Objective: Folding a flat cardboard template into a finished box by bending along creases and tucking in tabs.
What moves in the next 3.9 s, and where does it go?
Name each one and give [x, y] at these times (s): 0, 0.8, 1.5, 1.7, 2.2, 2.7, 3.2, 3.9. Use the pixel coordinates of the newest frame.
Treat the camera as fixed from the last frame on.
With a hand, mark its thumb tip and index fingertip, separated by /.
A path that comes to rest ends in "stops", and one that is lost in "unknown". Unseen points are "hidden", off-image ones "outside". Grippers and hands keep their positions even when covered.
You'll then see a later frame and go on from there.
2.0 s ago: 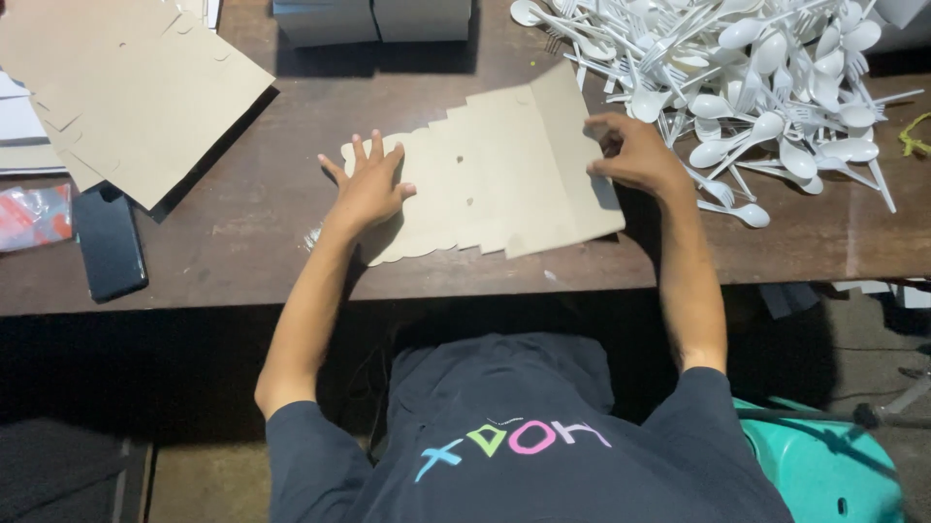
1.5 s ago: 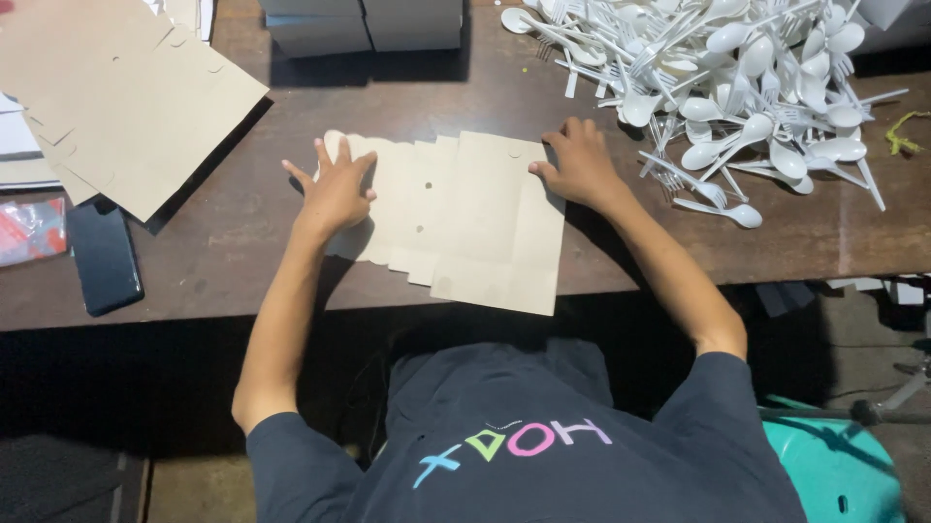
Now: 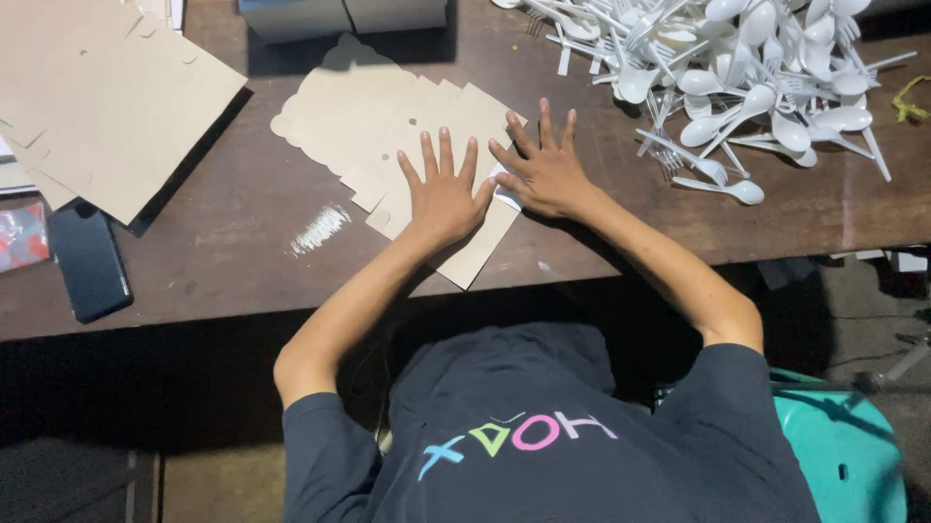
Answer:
left hand: [494, 177]/[472, 143] [496, 180]/[471, 144] [493, 178]/[465, 137] [493, 178]/[466, 137] [503, 192]/[478, 151] [502, 197]/[463, 137] [493, 198]/[463, 153] [501, 194]/[458, 152]
right hand: [493, 178]/[487, 145] [516, 214]/[503, 162] [517, 202]/[498, 148] [540, 213]/[520, 161] [500, 170]/[521, 118] [483, 212]/[478, 175] [455, 176]/[463, 128] [511, 206]/[498, 157]

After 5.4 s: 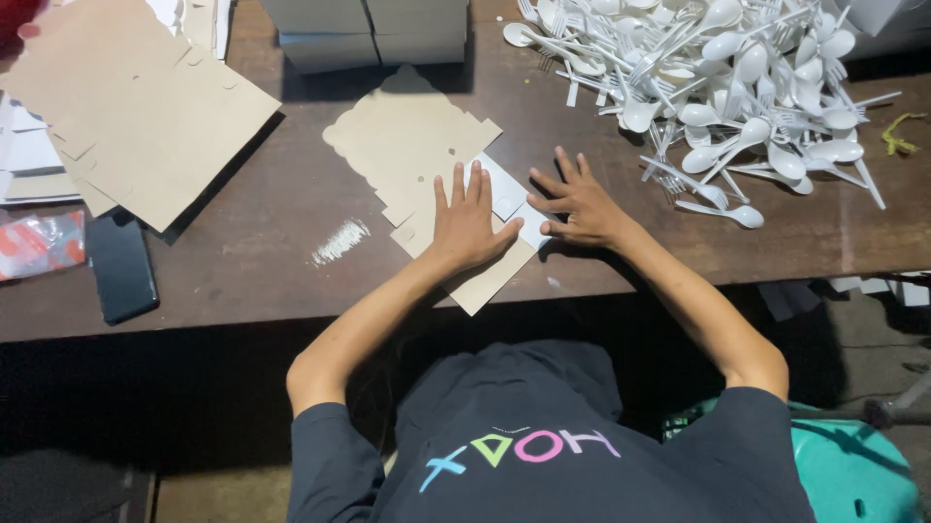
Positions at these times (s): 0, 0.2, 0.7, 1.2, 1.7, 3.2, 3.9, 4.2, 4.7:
tan cardboard box template: [433, 186] [454, 192] [479, 203] stops
small round paper cutout: hidden hidden hidden hidden hidden hidden [439, 149] [330, 151] [331, 160]
left hand: [523, 218]/[484, 176] [532, 236]/[505, 184] [543, 265]/[531, 208] [525, 197]/[516, 162] [503, 191]/[500, 169] [503, 181]/[500, 180] [437, 149]/[436, 149] [327, 182]/[331, 153] [463, 192]/[464, 191]
right hand: [538, 238]/[525, 204] [538, 201]/[542, 167] [524, 206]/[533, 149] [509, 208]/[500, 170] [510, 205]/[516, 162] [509, 201]/[513, 168] [509, 201]/[509, 171] [508, 201]/[510, 171] [505, 204]/[496, 173]

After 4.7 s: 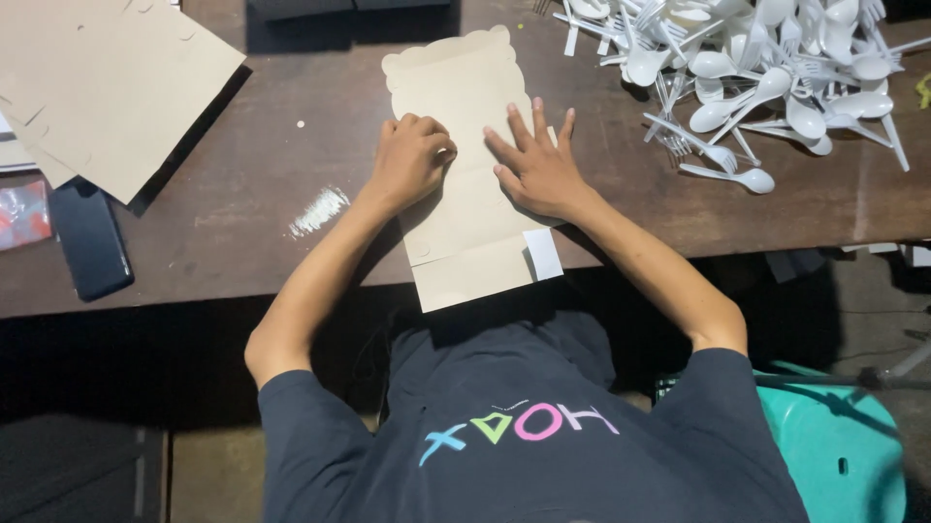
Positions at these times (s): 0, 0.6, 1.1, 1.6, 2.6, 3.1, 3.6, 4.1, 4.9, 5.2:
small round paper cutout: hidden [448, 148] [366, 141] [288, 134] stops
left hand: [450, 155]/[450, 154] [441, 146]/[439, 149] [398, 121]/[399, 121] [304, 147]/[300, 145] [492, 157]/[480, 130] [486, 164]/[498, 137] [493, 162]/[500, 141] [503, 157]/[498, 143] [519, 149]/[513, 119] [521, 150]/[505, 119]
right hand: [495, 169]/[486, 134] [496, 165]/[481, 136] [496, 168]/[484, 139] [496, 167]/[490, 136] [539, 141]/[538, 97] [527, 160]/[507, 122] [521, 148]/[511, 120] [532, 179]/[522, 160] [529, 178]/[519, 159] [527, 149]/[522, 135]

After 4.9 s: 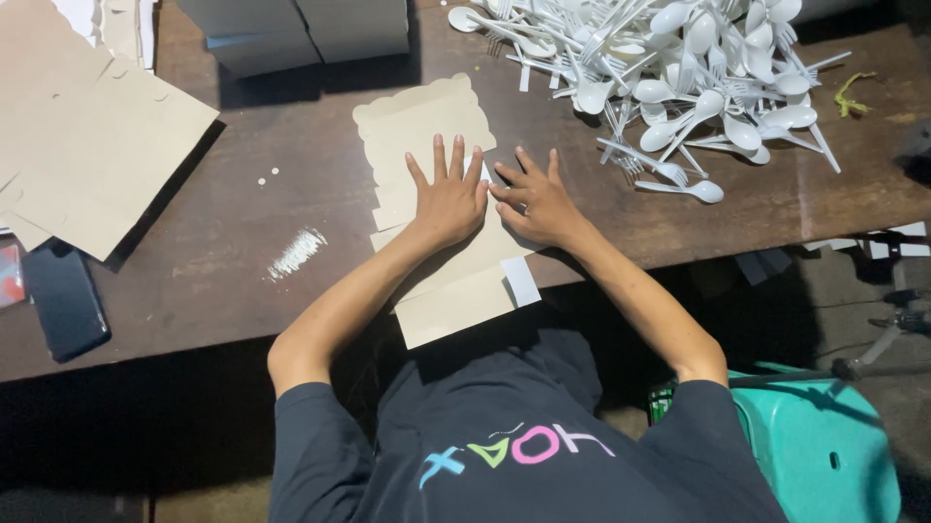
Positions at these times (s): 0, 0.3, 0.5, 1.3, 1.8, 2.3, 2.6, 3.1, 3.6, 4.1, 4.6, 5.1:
tan cardboard box template: [445, 212] [445, 215] [445, 215] [443, 217] [444, 218] [447, 221] [449, 222] [446, 220] [442, 212] [443, 214] [451, 234] [451, 245]
left hand: [485, 181]/[478, 154] [487, 182]/[470, 155] [486, 184]/[471, 155] [483, 183]/[469, 155] [484, 184]/[469, 156] [486, 193]/[462, 151] [480, 202]/[458, 146] [475, 157]/[475, 126] [491, 132]/[479, 110] [495, 124]/[482, 106] [478, 148]/[471, 132] [469, 159]/[456, 129]
right hand: [498, 207]/[487, 191] [494, 181]/[488, 168] [489, 175]/[480, 163] [494, 197]/[490, 188] [500, 183]/[499, 168] [479, 167]/[497, 141] [464, 183]/[472, 138] [464, 184]/[473, 151] [461, 188]/[471, 150] [457, 188]/[470, 152] [470, 203]/[471, 160] [448, 167]/[466, 130]

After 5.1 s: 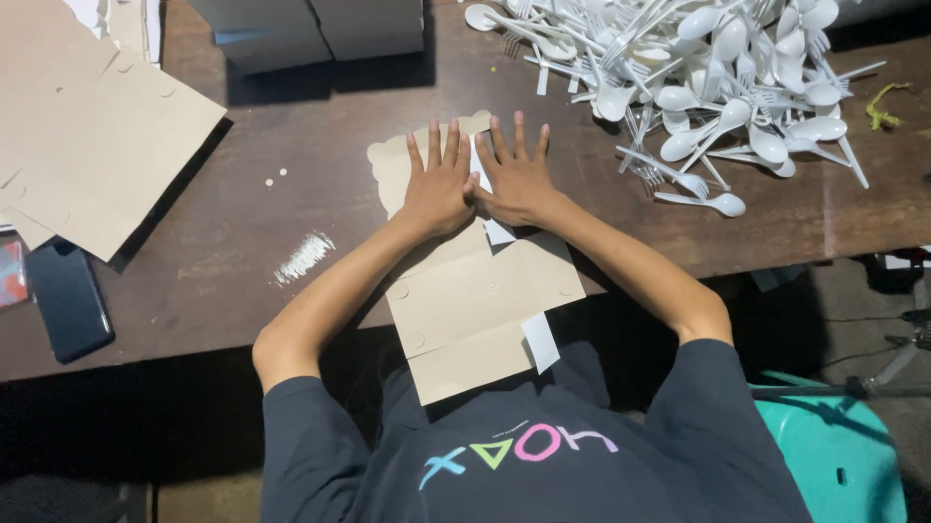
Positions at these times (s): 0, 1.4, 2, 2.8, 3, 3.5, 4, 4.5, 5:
tan cardboard box template: [460, 259] [455, 267] [455, 267] [455, 266] [453, 265] [454, 266] [443, 268] [442, 266] [448, 258]
left hand: [480, 170]/[467, 137] [478, 191]/[466, 134] [478, 189]/[467, 138] [474, 190]/[467, 137] [472, 191]/[467, 137] [472, 189]/[468, 136] [466, 182]/[464, 135] [478, 172]/[461, 133] [402, 163]/[366, 140]
right hand: [459, 180]/[478, 138] [457, 180]/[474, 134] [455, 170]/[479, 128] [454, 173]/[484, 129] [456, 172]/[484, 131] [456, 173]/[484, 130] [464, 183]/[482, 165] [475, 165]/[488, 123] [481, 156]/[496, 125]

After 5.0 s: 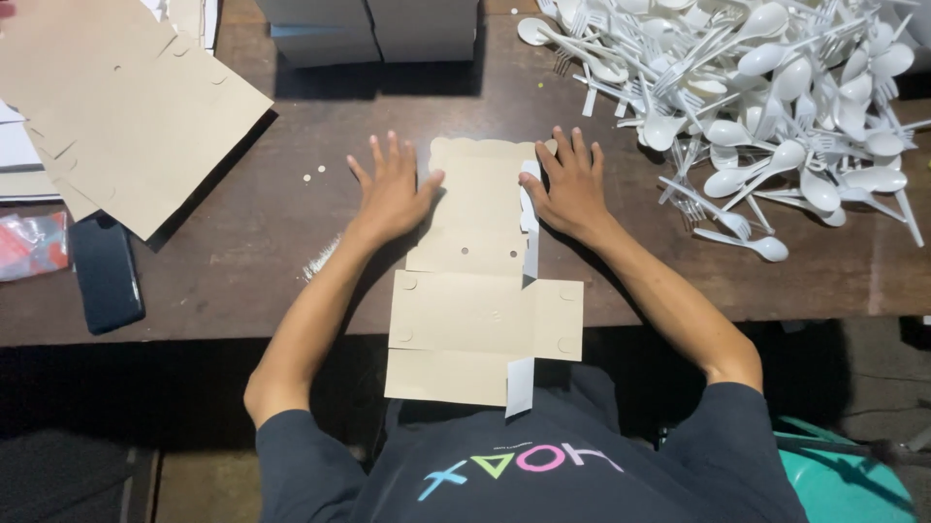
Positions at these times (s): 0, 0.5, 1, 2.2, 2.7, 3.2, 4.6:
left hand: [441, 175]/[408, 147] [490, 188]/[454, 141] [521, 205]/[482, 150] [461, 178]/[443, 146] [461, 201]/[462, 184] [455, 247]/[461, 240] [490, 174]/[461, 140]
right hand: [521, 175]/[539, 145] [509, 184]/[525, 147] [497, 186]/[510, 146] [459, 206]/[465, 167] [458, 202]/[463, 163] [462, 200]/[463, 163] [468, 200]/[472, 154]

